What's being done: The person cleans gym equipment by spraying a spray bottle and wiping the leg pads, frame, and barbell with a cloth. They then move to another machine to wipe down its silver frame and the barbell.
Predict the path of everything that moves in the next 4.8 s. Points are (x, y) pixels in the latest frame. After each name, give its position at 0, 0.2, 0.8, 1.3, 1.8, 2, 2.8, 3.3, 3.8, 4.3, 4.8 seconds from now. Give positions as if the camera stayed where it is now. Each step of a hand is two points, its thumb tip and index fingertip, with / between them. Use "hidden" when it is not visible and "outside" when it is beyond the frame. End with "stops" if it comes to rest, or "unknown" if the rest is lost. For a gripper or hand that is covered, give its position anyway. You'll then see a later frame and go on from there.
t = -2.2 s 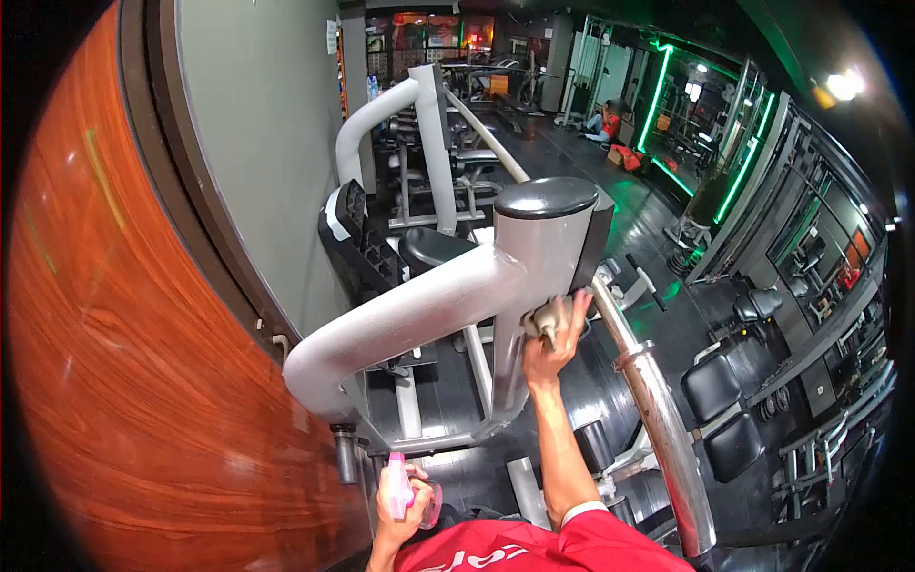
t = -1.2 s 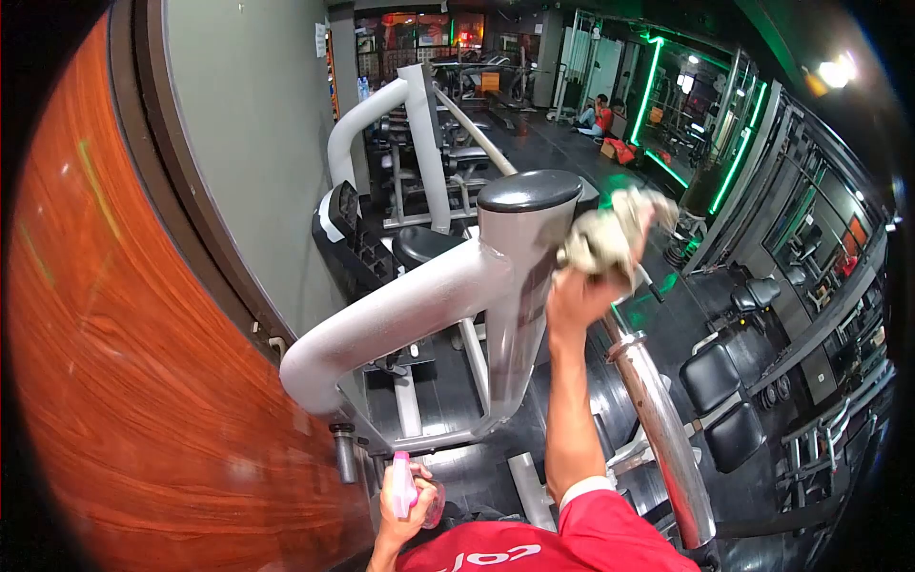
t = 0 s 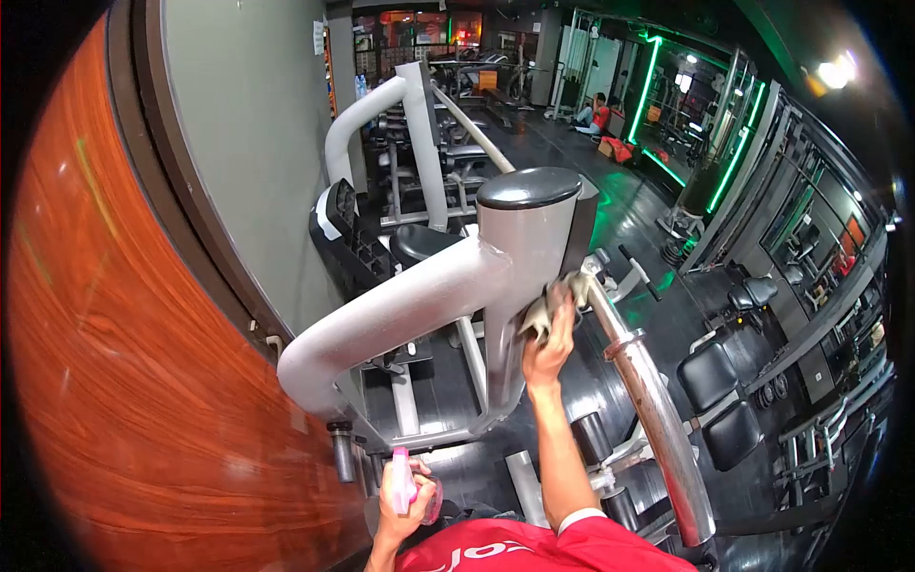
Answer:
pink spray bottle: (413, 488) (417, 488) (414, 494) (423, 490) (430, 494) (425, 497) (408, 506) (401, 509) (392, 520) (366, 534) (350, 554)
beige cleaning cloth: (555, 303) (547, 344) (607, 281) (549, 315) (584, 302) (588, 145) (538, 164) (543, 331) (447, 230) (356, 298) (300, 374)
left hand: (431, 483)/(414, 466) (438, 487)/(421, 469) (435, 491)/(418, 474) (442, 488)/(426, 470) (451, 495)/(436, 474) unknown
right hand: (541, 320)/(557, 291) (542, 361)/(551, 331) (575, 299)/(604, 272) (544, 331)/(555, 303) (582, 322)/(590, 300) (584, 171)/(586, 153) (547, 167)/(555, 159) (545, 340)/(548, 324) (466, 232)/(455, 206) (361, 283)/(368, 281) (282, 395)/(274, 378)

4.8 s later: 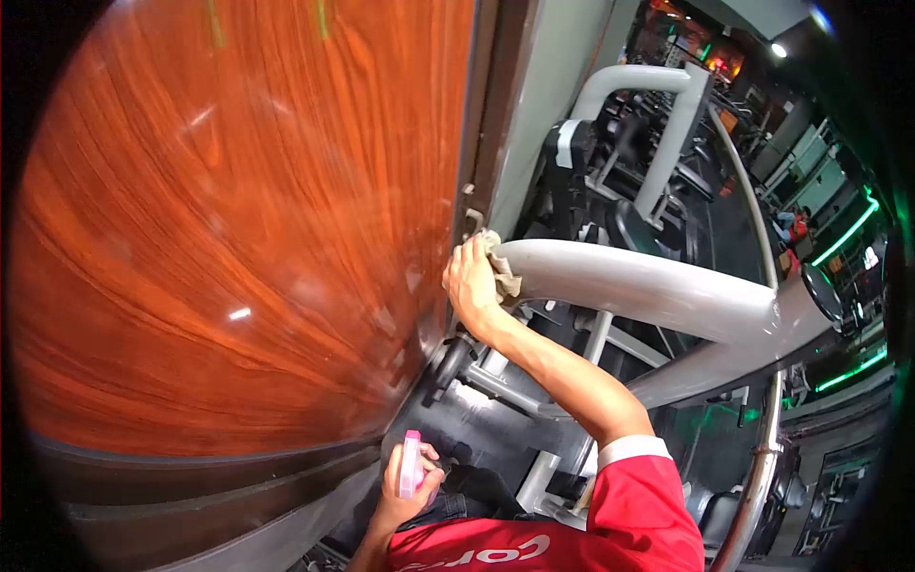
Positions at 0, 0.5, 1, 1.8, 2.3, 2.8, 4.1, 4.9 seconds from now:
pink spray bottle: (416, 472) (379, 474) (396, 455) (414, 464) (429, 452) (431, 447) (470, 464) (485, 503)
beige cleaning cloth: (496, 269) (461, 316) (428, 386) (421, 411) (430, 394) (438, 370) (685, 410) (728, 370)
left hand: (440, 473)/(425, 454) (406, 472)/(385, 456) (418, 455)/(402, 439) (437, 462)/(419, 444) (452, 453)/(437, 433) (454, 448)/(446, 443) (494, 468)/(486, 444) (517, 513)/(512, 487)
right hand: (462, 276)/(464, 254) (443, 334)/(438, 323) (440, 381)/(433, 372) (434, 405)/(427, 398) (439, 396)/(433, 389) (439, 385)/(436, 375) (709, 431)/(705, 399) (720, 385)/(737, 371)

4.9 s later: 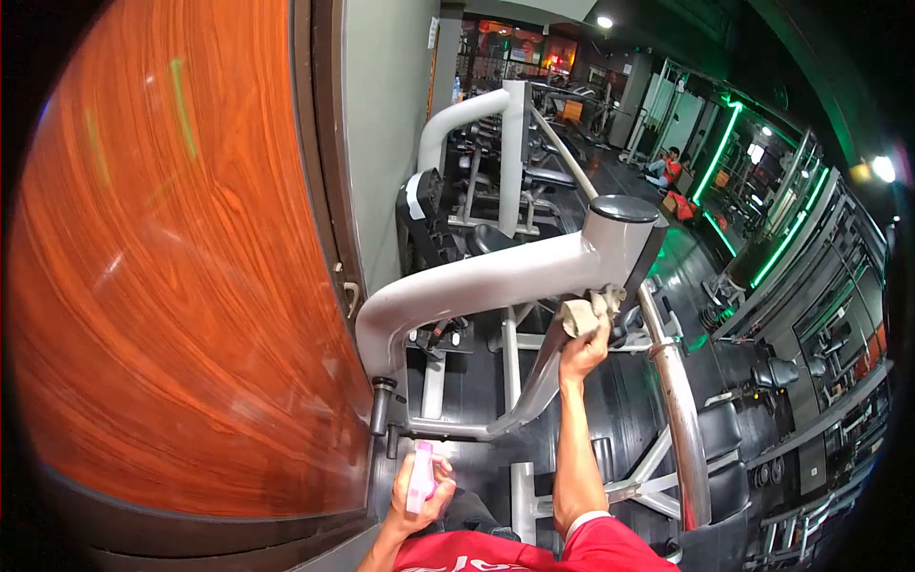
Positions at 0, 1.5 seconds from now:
pink spray bottle: (423, 483) (393, 426)
beige cleaning cloth: (590, 310) (495, 260)
left hand: (454, 483)/(438, 464) (418, 429)/(404, 412)
right hand: (590, 324)/(599, 307) (503, 286)/(501, 263)

